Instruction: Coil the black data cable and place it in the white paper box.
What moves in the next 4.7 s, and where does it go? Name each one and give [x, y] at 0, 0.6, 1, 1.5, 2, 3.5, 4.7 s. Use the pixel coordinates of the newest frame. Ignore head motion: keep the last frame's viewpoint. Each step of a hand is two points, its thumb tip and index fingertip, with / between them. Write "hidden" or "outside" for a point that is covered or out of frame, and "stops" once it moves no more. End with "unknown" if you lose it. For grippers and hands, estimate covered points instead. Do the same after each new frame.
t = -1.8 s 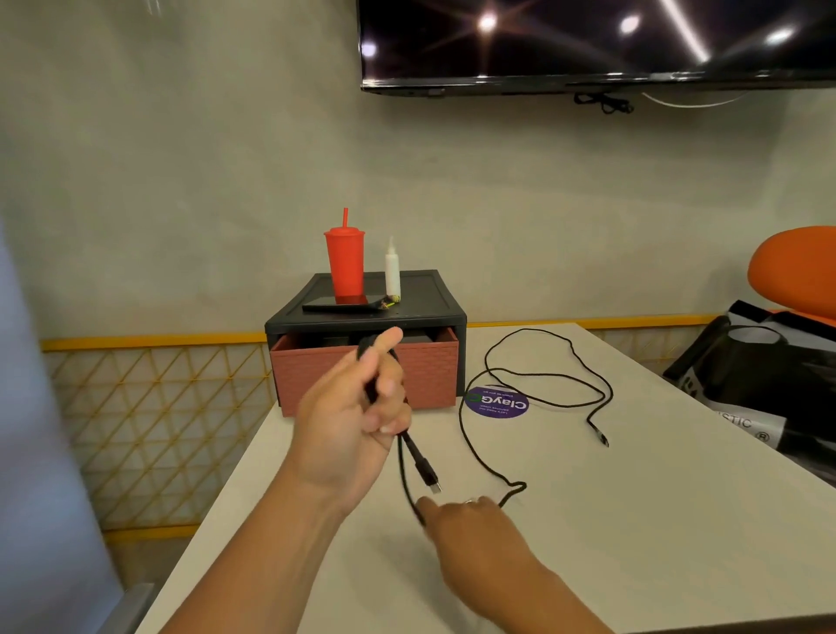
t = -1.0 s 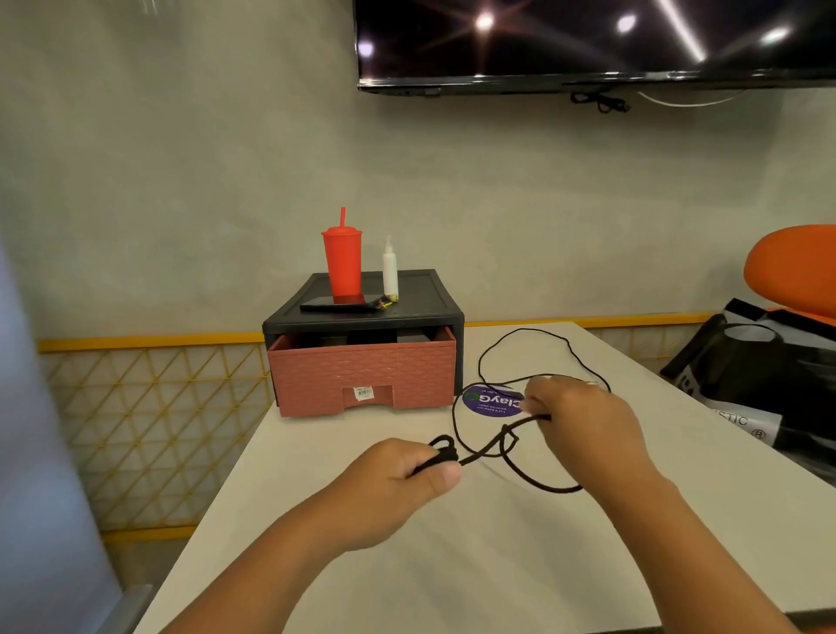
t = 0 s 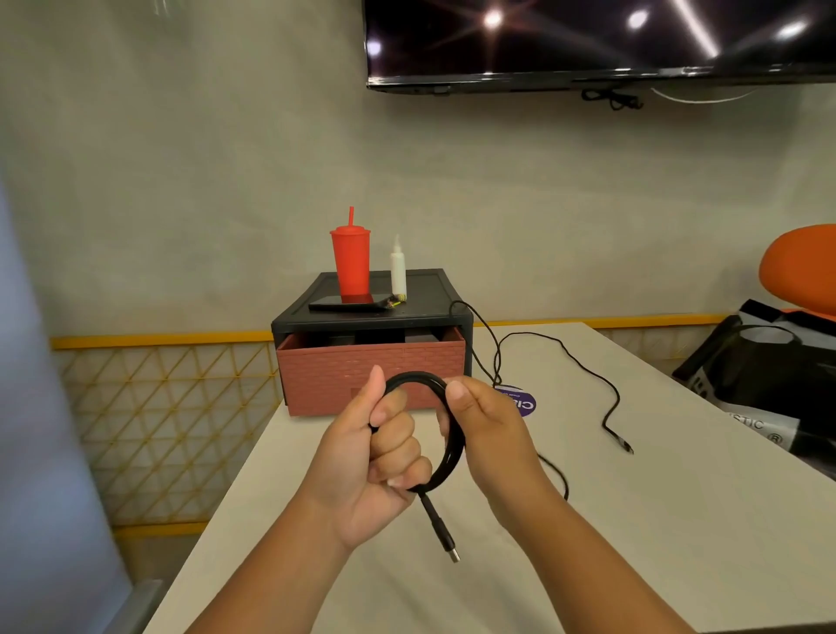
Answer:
black data cable: [451, 438] [442, 402] [424, 417] [433, 397] [430, 417] [418, 398] [410, 392]
left hand: [379, 366]/[382, 422] [426, 413]/[456, 432] [372, 362]/[412, 338] [441, 423]/[437, 374] [470, 457]/[447, 427] [357, 357]/[338, 393] [328, 341]/[361, 341]
right hand: [446, 373]/[439, 419] [453, 366]/[442, 412] [438, 462]/[424, 486] [450, 490]/[442, 489] [562, 490]/[512, 454] [456, 413]/[444, 374] [441, 428]/[417, 427]

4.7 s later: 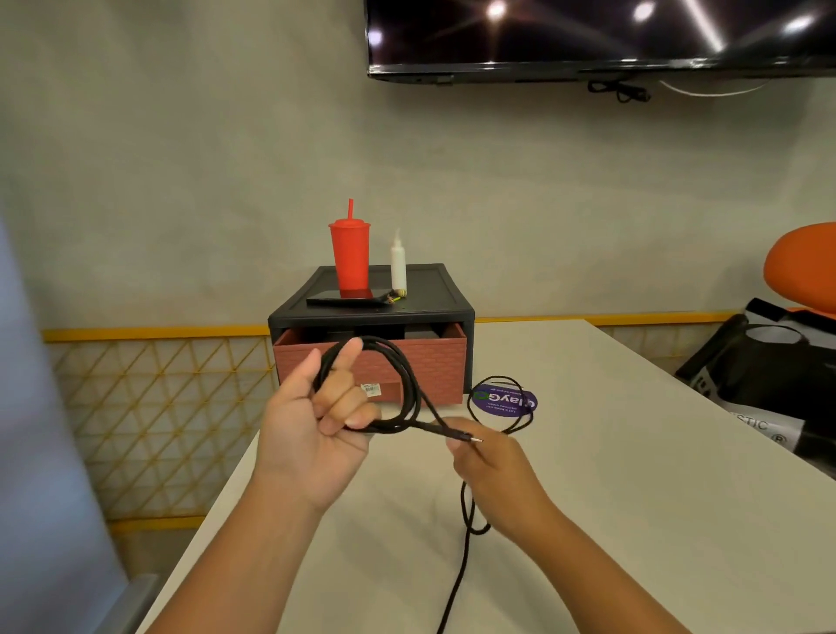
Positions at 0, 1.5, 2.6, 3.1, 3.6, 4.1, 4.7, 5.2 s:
black data cable: [411, 392] [414, 385] [386, 408] [432, 456] [458, 471] [408, 400] [401, 382] [385, 395]
left hand: [326, 339]/[360, 339] [422, 386]/[399, 420] [346, 372]/[322, 404] [392, 380]/[376, 417] [411, 388]/[412, 411] [336, 365]/[349, 379] [415, 390]/[410, 407] [417, 391]/[397, 411]
right hand: [443, 429]/[418, 429] [495, 319]/[531, 333] [580, 444]/[566, 420] [409, 385]/[382, 360] [416, 363]/[433, 412] [424, 462]/[412, 431] [423, 429]/[425, 421] [499, 470]/[512, 415]

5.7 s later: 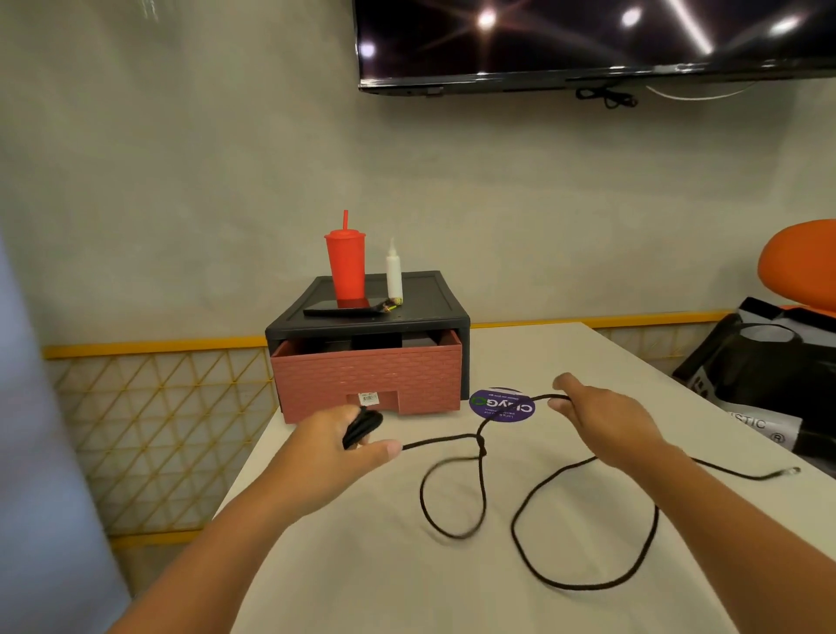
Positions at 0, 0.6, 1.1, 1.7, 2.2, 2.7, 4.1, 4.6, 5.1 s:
black data cable: [366, 424] [417, 410] [354, 417] [393, 400] [281, 403] [312, 412] [296, 416] stops
left hand: [402, 441]/[361, 448] [395, 366]/[379, 400] [341, 381]/[338, 405] [410, 396]/[401, 424] [298, 396]/[303, 401] [332, 405]/[332, 422] [317, 405]/[320, 412] [310, 409]/[311, 418] [311, 407]/[314, 418]
right hand: [551, 389]/[559, 385] [471, 456]/[469, 451] [547, 450]/[518, 439] [509, 487]/[481, 458] [638, 394]/[620, 377] [531, 321]/[528, 325] [533, 361]/[524, 375] [527, 274]/[517, 294] [552, 257]/[541, 261]

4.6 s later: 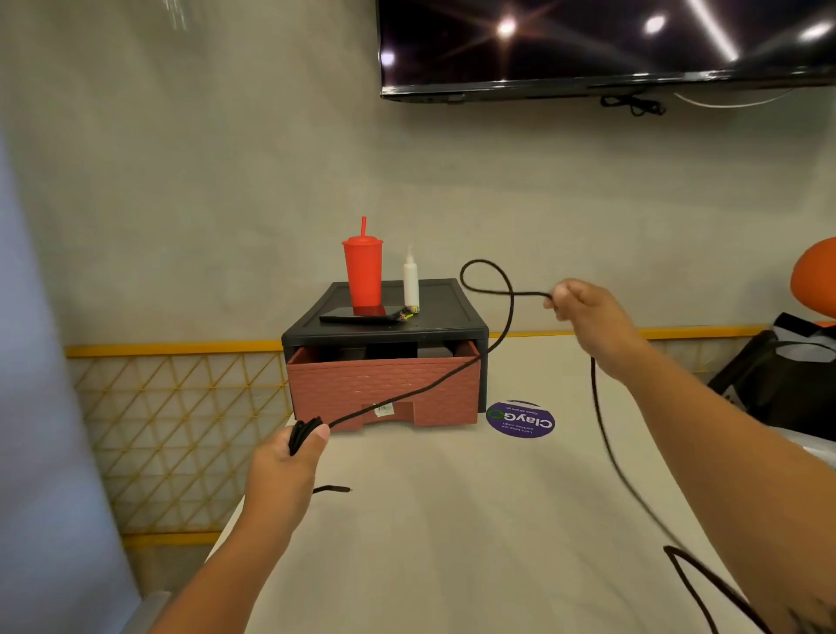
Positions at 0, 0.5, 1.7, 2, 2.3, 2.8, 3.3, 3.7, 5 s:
black data cable: [306, 430] [306, 430] [270, 433] [277, 437] [356, 442] [369, 438] [388, 412] [398, 372] [362, 413]
left hand: [326, 421]/[327, 431] [327, 419]/[330, 431] [288, 420]/[293, 430] [295, 423]/[300, 435] [369, 438]/[374, 454] [384, 433]/[392, 446] [413, 405]/[409, 425] [430, 363]/[422, 373] [383, 409]/[382, 425]
right hand: [553, 286]/[542, 307] [579, 269]/[567, 272] [587, 312]/[582, 320] [732, 405]/[750, 405] [766, 341]/[768, 346] [521, 286]/[512, 291] [444, 338]/[434, 348] [451, 341]/[434, 353] [629, 351]/[613, 348]

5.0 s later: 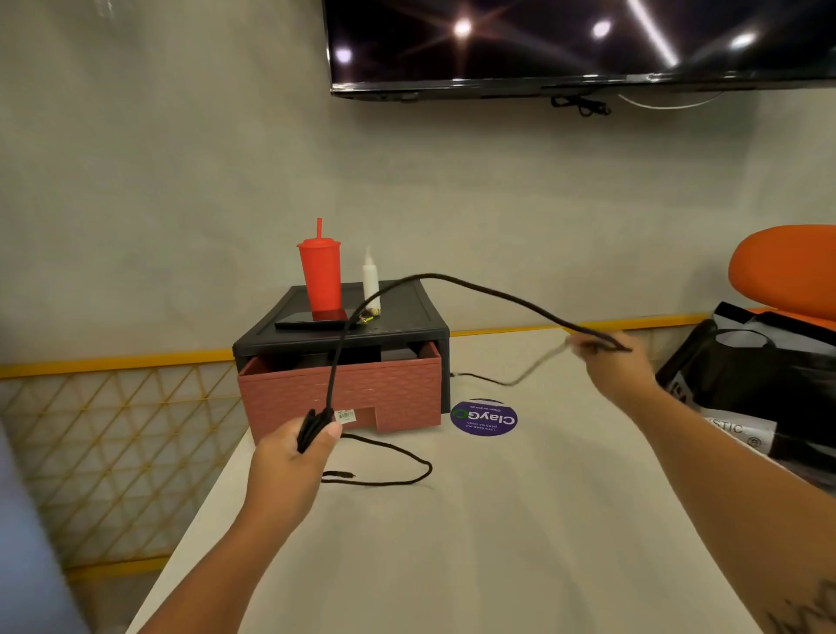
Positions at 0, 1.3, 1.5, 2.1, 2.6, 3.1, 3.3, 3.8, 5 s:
black data cable: [316, 425] [417, 480] [409, 457] [425, 495] [439, 493] [440, 472] [426, 456] [412, 441] [364, 394]
left hand: [336, 419]/[336, 436] [392, 440]/[377, 468] [384, 437]/[373, 468] [388, 465]/[357, 510] [366, 429]/[377, 491] [351, 419]/[358, 458] [335, 395]/[339, 431] [317, 393]/[334, 436] [296, 394]/[314, 410]
right hand: [582, 346]/[567, 344] [416, 454]/[398, 423] [395, 463]/[373, 409] [382, 454]/[397, 470] [421, 418]/[424, 476] [433, 414]/[400, 415] [502, 451]/[390, 423] [417, 410]/[399, 402] [351, 441]/[353, 466]

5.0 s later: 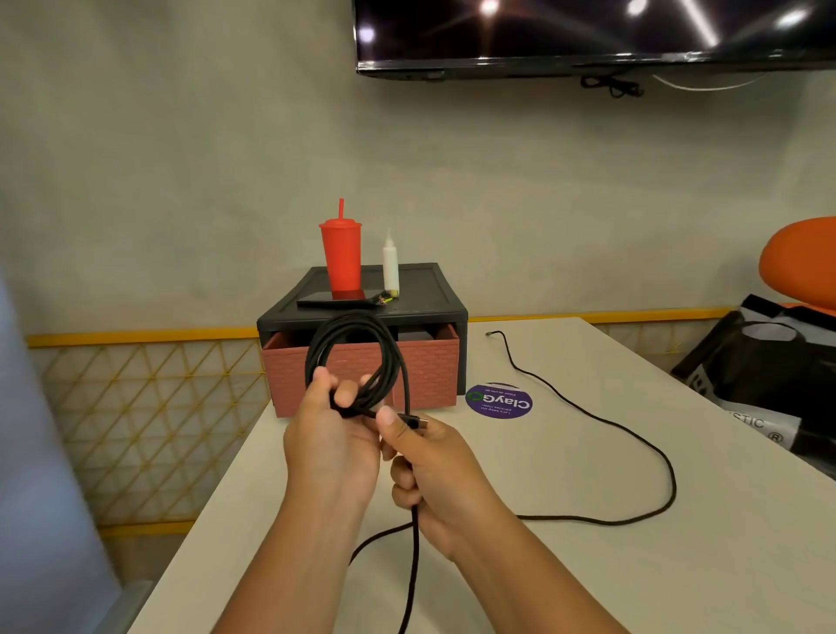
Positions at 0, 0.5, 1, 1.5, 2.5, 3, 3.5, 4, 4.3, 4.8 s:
black data cable: [388, 366] [346, 360] [352, 357] [445, 446] [423, 429] [438, 387] [432, 393] [386, 397] [411, 375] [427, 424]
left hand: [322, 363]/[340, 378] [277, 345]/[281, 365] [366, 367]/[364, 381] [413, 377]/[408, 430] [378, 379]/[364, 416] [361, 335]/[361, 369] [360, 336]/[380, 360] [363, 339]/[384, 323] [438, 396]/[438, 358] [454, 472]/[428, 439]
right hand: [374, 410]/[376, 433] [388, 461]/[367, 485] [375, 481]/[363, 480] [417, 377]/[437, 378] [427, 408]/[440, 419] [450, 411]/[448, 409] [472, 382]/[468, 405] [411, 523]/[421, 514] [407, 489]/[401, 485] [462, 439]/[445, 426]

